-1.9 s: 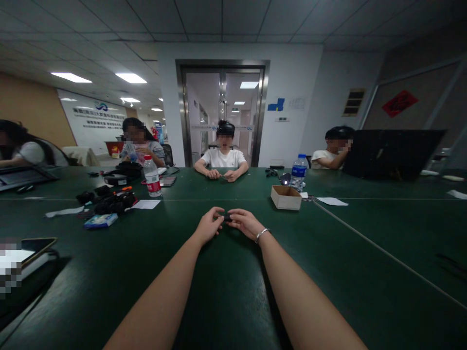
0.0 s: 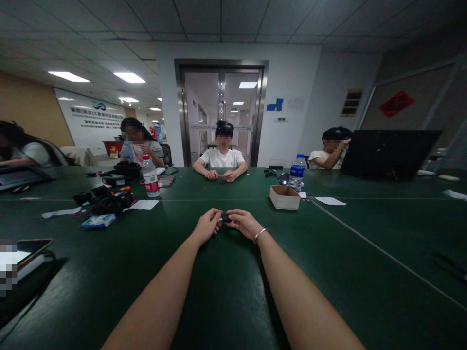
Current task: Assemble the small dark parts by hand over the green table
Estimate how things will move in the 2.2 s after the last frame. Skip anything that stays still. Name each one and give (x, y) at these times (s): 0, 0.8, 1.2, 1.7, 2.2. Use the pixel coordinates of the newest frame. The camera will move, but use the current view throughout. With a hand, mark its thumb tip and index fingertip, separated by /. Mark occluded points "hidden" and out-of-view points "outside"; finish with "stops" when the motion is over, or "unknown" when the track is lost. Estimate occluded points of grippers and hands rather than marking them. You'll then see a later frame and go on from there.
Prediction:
left hand: (221, 215)/(222, 214) (221, 216)/(221, 216) (223, 219)/(220, 216) (223, 219)/(224, 213) (230, 219)/(230, 216)

